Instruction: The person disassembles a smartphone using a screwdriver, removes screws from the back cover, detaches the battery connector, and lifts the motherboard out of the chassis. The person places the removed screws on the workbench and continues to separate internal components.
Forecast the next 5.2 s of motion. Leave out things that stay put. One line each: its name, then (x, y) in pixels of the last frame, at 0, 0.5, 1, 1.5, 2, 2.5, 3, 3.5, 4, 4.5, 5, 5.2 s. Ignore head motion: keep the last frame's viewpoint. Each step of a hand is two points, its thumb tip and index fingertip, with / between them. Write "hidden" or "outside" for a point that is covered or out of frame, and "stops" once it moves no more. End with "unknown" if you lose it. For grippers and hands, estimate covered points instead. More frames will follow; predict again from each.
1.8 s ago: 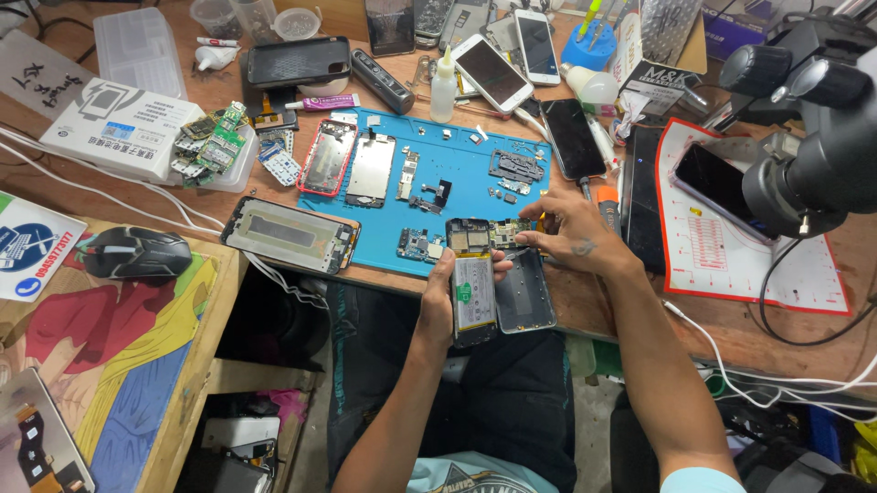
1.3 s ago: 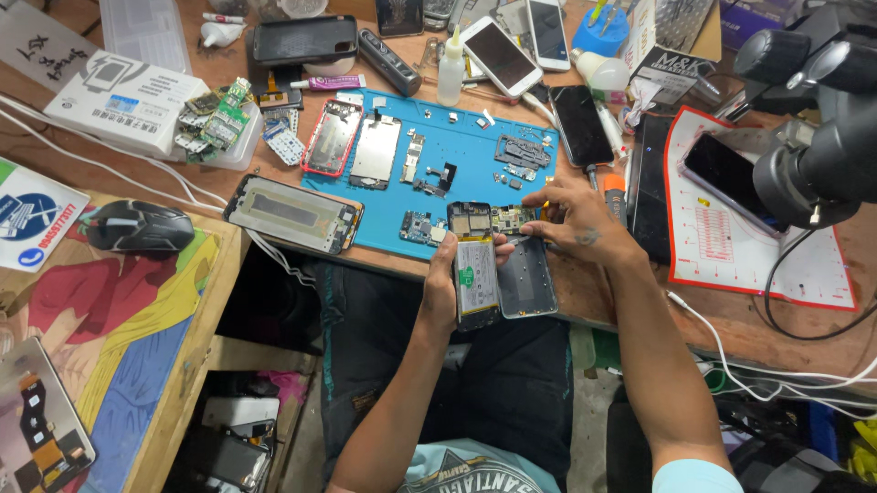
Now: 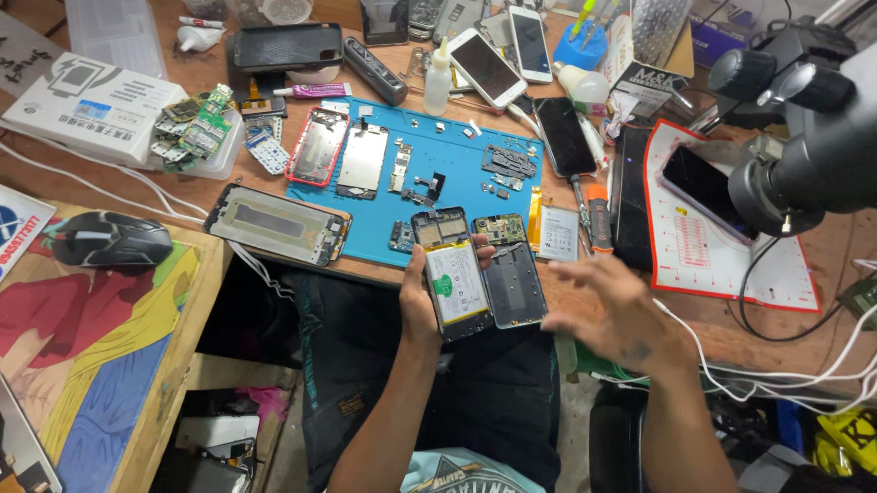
black phone chassis with white battery: (452, 274) (417, 290) (424, 289) (432, 286) (415, 287) (404, 285) (401, 283) (415, 252) (419, 252) (424, 247) (430, 246) (433, 248)
gray phone back cover: (511, 274) (508, 274) (495, 263) stops
silver screwdriver with red cap: (604, 287) (604, 287) (604, 287) (604, 287) (592, 266) (618, 289) (607, 302) (581, 295) (594, 298) (604, 305) (545, 304) (538, 301)
left hand: (412, 245)/(473, 234) (370, 268)/(422, 240) (378, 269)/(430, 241) (384, 264)/(446, 250) (375, 276)/(427, 249) (357, 275)/(410, 245) (363, 283)/(411, 252) (379, 254)/(431, 228) (384, 257)/(434, 231) (384, 250)/(440, 222) (389, 250)/(448, 223) (394, 251)/(451, 225)
right hand: (545, 328)/(554, 267) (517, 335)/(540, 269) (493, 326)/(523, 268) (573, 293)/(594, 267) (592, 288)/(603, 277) (629, 297)/(634, 287) (606, 301)/(637, 283) (575, 286)/(590, 265) (571, 302)/(604, 279) (594, 304)/(624, 303) (537, 313)/(571, 308) (529, 310)/(561, 305)

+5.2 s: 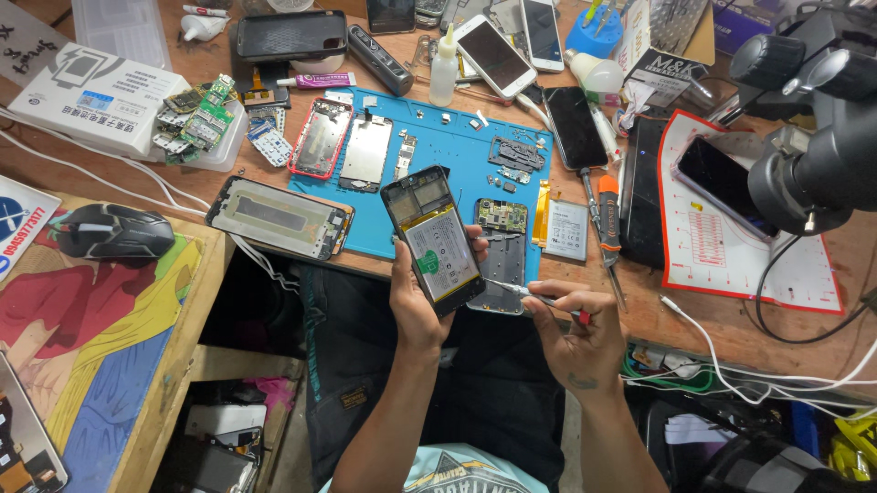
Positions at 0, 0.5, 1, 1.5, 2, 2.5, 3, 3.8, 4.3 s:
black phone chassis with white battery: (433, 241) (432, 243) (438, 242) (436, 242) (454, 245) (451, 235) (454, 233) (450, 227) (448, 229)
silver screwdriver with red cap: (539, 297) (540, 297) (542, 293) (547, 294) (550, 293) (547, 287) (548, 278) (550, 272) (554, 270)
left hand: (393, 244)/(452, 218) (393, 245)/(451, 218) (401, 252)/(462, 225) (397, 251)/(458, 223) (426, 270)/(479, 232) (424, 261)/(479, 229) (426, 253)/(481, 226) (422, 243)/(476, 219) (421, 244)/(474, 220)
right hand: (530, 306)/(563, 302) (531, 306)/(562, 300) (533, 298)/(563, 289) (537, 298)/(569, 287) (546, 289)/(573, 288) (535, 297)/(565, 279) (535, 290)/(570, 258) (540, 277)/(571, 240) (548, 276)/(578, 248)

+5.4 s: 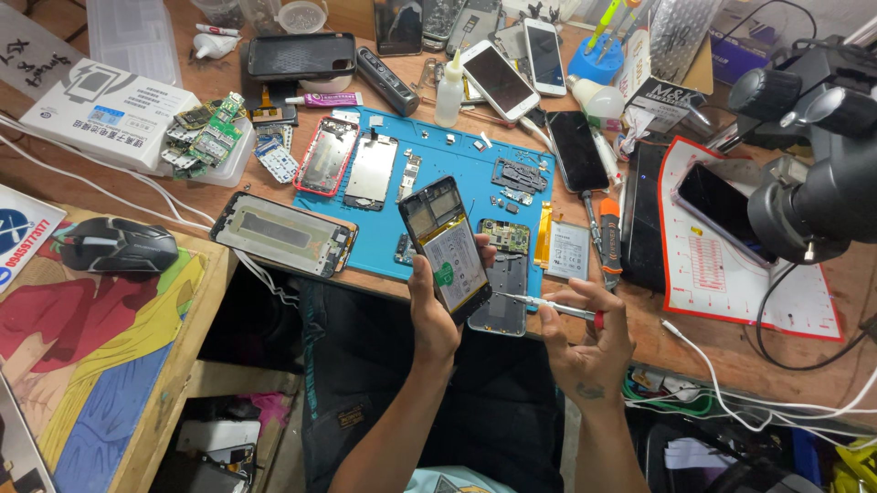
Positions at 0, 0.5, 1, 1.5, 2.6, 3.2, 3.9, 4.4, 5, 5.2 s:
black phone chassis with white battery: (445, 249) (445, 251) (454, 253) (452, 253) (459, 248) (474, 249) (456, 251) stops
left hand: (411, 258)/(470, 236) (414, 261)/(473, 237) (427, 272)/(478, 243) (425, 270)/(477, 241) (436, 270)/(483, 239) (458, 272)/(488, 235) (435, 273)/(476, 242) (430, 273)/(475, 243) (427, 272)/(472, 244) (425, 266)/(472, 242)
right hand: (546, 309)/(577, 283) (541, 313)/(572, 291) (545, 305)/(567, 305) (550, 299)/(573, 285) (553, 312)/(589, 288) (548, 310)/(583, 285) (705, 354)/(743, 340) (725, 367)/(736, 353) (713, 362)/(702, 348) (695, 347)/(680, 336)

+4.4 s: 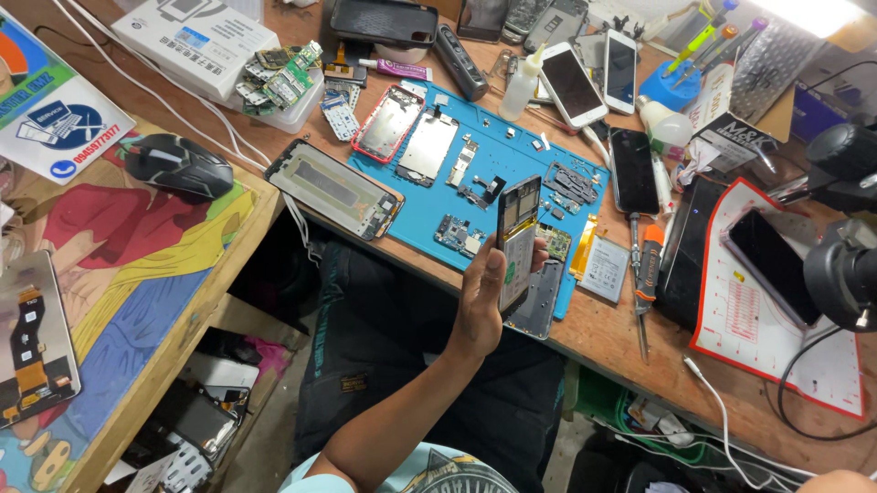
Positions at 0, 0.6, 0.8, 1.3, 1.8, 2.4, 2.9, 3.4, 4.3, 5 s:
black phone chassis with white battery: (517, 246) (510, 244) (511, 241) (509, 231) (518, 223) (516, 220) (544, 230) (549, 230) (542, 234) (565, 257)
silver screwdriver with red cap: hidden hidden hidden (627, 349) (594, 318) (579, 312) (578, 313) (581, 318) (586, 316) (596, 327)
left hand: (491, 257)/(534, 239) (486, 256)/(530, 239) (484, 250)/(529, 237) (482, 234)/(529, 223) (490, 220)/(540, 217) (483, 215)/(543, 217) (527, 247)/(550, 215) (530, 246)/(549, 215) (524, 243)/(554, 221) (539, 265)/(562, 259)
right hand: (760, 418)/(774, 406) (748, 410)/(738, 393) (733, 391)/(717, 376) (622, 346)/(621, 339) (586, 316)/(609, 319) (571, 309)/(596, 312) (584, 304)/(581, 313) (566, 321)/(577, 310) (576, 316)/(597, 296) (587, 326)/(601, 314)

